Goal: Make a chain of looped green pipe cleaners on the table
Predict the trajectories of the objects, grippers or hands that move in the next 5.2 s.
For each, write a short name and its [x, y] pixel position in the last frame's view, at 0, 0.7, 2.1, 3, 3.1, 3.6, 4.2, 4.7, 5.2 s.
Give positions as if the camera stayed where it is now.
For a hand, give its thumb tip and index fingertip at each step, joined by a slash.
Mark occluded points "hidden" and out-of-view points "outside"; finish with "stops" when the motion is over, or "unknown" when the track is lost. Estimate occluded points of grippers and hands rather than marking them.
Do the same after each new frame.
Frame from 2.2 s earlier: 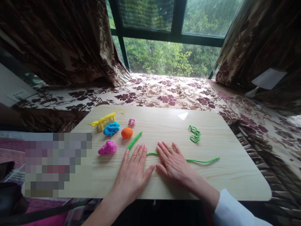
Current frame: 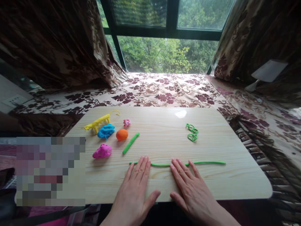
long thin green strand: [176, 165] [170, 164] [171, 168] [164, 160] [163, 161] [177, 155] [177, 159] [176, 162] [173, 159]
left hand: [158, 185]/[154, 159] [142, 185]/[140, 160] [136, 198]/[132, 170] [134, 182]/[126, 158] [141, 185]/[134, 160] [183, 176]/[177, 152] [150, 168]/[150, 152] [135, 162]/[135, 159] [193, 182]/[193, 159]
right hand: [172, 187]/[170, 163] [173, 183]/[170, 160] [160, 192]/[154, 168] [174, 169]/[171, 150] [186, 166]/[183, 150] [190, 173]/[188, 154] [220, 162]/[214, 153] [224, 161]/[219, 159] [211, 172]/[209, 155]

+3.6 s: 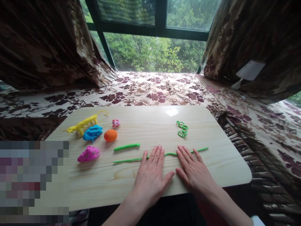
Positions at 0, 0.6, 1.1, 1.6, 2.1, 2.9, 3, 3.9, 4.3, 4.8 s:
long thin green strand: [166, 154] [166, 158] [164, 161] [162, 159] [160, 160] [162, 153] [162, 156] [164, 160] stops
left hand: [171, 174]/[165, 151] [138, 169]/[138, 154] [123, 166]/[123, 162] [180, 179]/[180, 157] [186, 178]/[182, 154] [186, 166]/[179, 146] [186, 171]/[180, 149] [207, 179]/[201, 155] [205, 178]/[199, 153] [207, 178]/[199, 154]
right hand: [178, 170]/[177, 152] [206, 158]/[200, 149] [209, 156]/[206, 154] [198, 168]/[196, 151] [196, 171]/[195, 152] [192, 160]/[194, 144] [193, 164]/[194, 147] [206, 170]/[202, 153] [205, 171]/[204, 152] [204, 168]/[202, 151]

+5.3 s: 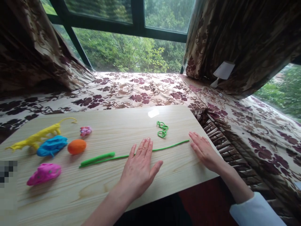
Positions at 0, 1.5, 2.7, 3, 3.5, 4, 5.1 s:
long thin green strand: [140, 153] [138, 174] [129, 181] [128, 183] [129, 180] [133, 175] [136, 188]
left hand: [162, 161]/[156, 141] [135, 208]/[133, 175] [99, 213]/[101, 184] [109, 212]/[106, 180] [110, 210]/[104, 178] [124, 204]/[117, 173] [121, 225]/[119, 187]
right hand: [190, 144]/[187, 133] [158, 190]/[154, 166] [122, 201]/[115, 181] [114, 215]/[109, 185] [116, 209]/[114, 177] [146, 190]/[144, 167] [152, 202]/[146, 176]

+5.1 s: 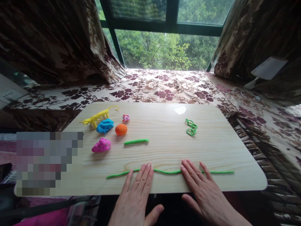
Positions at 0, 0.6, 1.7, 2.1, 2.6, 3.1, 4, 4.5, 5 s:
long thin green strand: [171, 173] [170, 167] [174, 158] [176, 158] [175, 160] [168, 159] [160, 156] [156, 159] [148, 160]
right hand: [185, 189]/[180, 165] [179, 188]/[174, 165] [203, 171]/[202, 154] [205, 171]/[203, 152] [231, 175]/[229, 155] [232, 166]/[226, 163] [219, 160]/[214, 155] [215, 157]/[212, 158] [233, 145]/[224, 143]

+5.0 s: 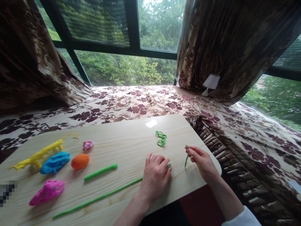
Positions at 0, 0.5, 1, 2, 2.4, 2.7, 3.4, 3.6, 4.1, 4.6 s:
chain of green loops: [161, 139] [161, 139] [160, 140] [156, 155] [137, 161] [132, 162] [140, 168] [139, 170] [140, 171] [137, 169]
short thin green strand: [187, 157] [169, 158] [179, 160] [171, 159] [148, 168] [148, 162] [139, 163] [141, 161] stops
left hand: [169, 167]/[172, 162] [163, 173]/[162, 161] [154, 144]/[155, 142] [156, 148]/[156, 150] [127, 157]/[129, 158] [121, 157]/[125, 158] [131, 161]/[132, 163] [131, 161]/[133, 163] [133, 164]/[134, 163] [135, 165]/[135, 161]
right hand: [189, 149]/[185, 148] [177, 154]/[174, 151] [186, 162]/[186, 153] [162, 153]/[158, 149] [140, 164]/[138, 162] [157, 158]/[155, 145] [145, 162]/[144, 150] [148, 161]/[147, 150] [147, 161]/[146, 151] [149, 160]/[147, 154]

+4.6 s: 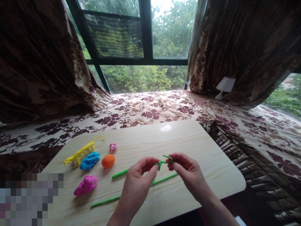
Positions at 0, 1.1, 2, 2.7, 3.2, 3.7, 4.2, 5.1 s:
chain of green loops: [158, 171] [163, 184] [160, 181] [163, 186] [164, 182] [170, 159] [165, 147] [165, 147]
short thin green strand: [164, 162] [163, 169] [161, 166] [163, 167] [164, 168] [166, 144] [157, 143] [157, 143]
left hand: [160, 166]/[159, 163] [159, 166]/[159, 164] [158, 169]/[159, 165] [159, 171]/[161, 168] [163, 171]/[167, 169] [163, 145]/[164, 145] [157, 148]/[156, 147] [166, 180]/[169, 180]
right hand: [173, 163]/[170, 157] [168, 164]/[164, 160] [167, 169]/[160, 168] [168, 171]/[162, 168] [170, 171]/[164, 167] [188, 153]/[182, 149] [191, 162]/[186, 159] [184, 173]/[178, 170]

